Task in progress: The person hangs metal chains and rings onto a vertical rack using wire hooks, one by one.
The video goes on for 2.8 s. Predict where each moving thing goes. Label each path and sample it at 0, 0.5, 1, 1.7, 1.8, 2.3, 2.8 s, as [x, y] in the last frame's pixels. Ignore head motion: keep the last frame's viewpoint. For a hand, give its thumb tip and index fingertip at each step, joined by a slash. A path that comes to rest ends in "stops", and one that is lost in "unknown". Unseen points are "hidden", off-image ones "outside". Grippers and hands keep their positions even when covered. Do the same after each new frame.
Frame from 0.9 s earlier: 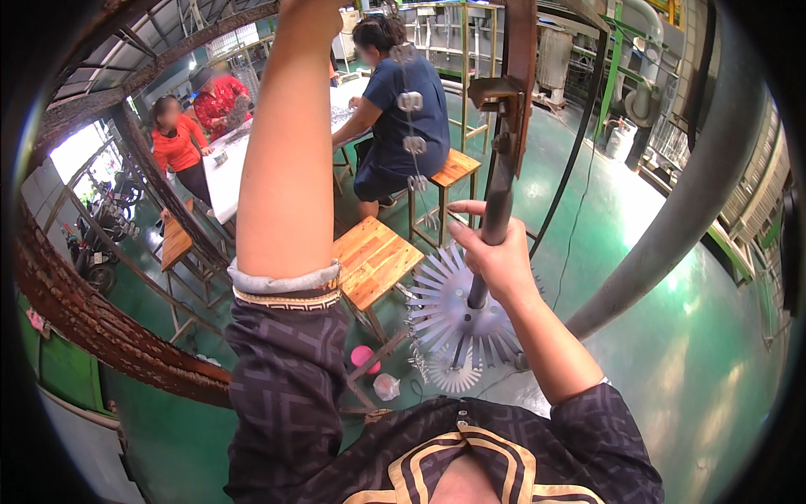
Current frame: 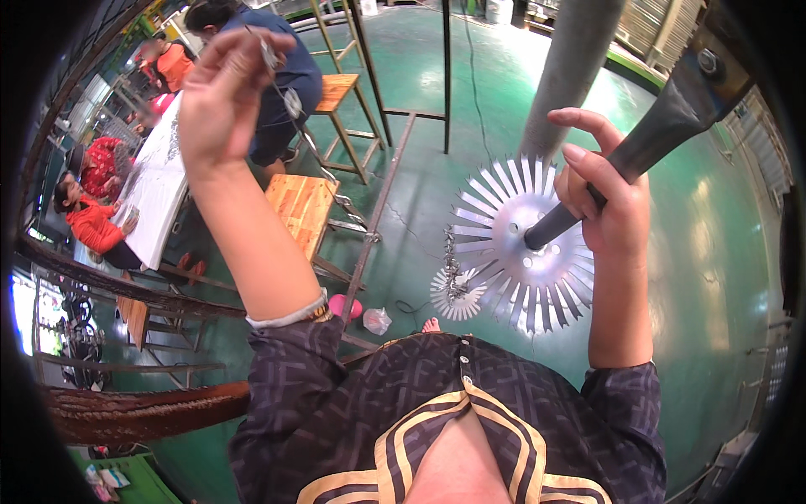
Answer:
vertical rack with slotted metal discs: [534, 239] [659, 315] [693, 337] [701, 280] [685, 254] [684, 190] [655, 138]
chain of small metal pieces on wire hooks: [320, 161] [549, 280] [621, 339] hidden hidden hidden hidden
left hand: [235, 49]/[252, 33] [553, 253]/[555, 254] [629, 326]/[629, 327] [658, 264]/[660, 265] [653, 227]/[655, 228] [714, 187]/[716, 173] [682, 122]/[679, 118]
right hand: [571, 150]/[555, 120] [712, 275]/[698, 233] [723, 320]/[718, 284] [728, 267]/[722, 244] [711, 243]/[704, 224] [705, 178]/[699, 173] [665, 121]/[668, 123]

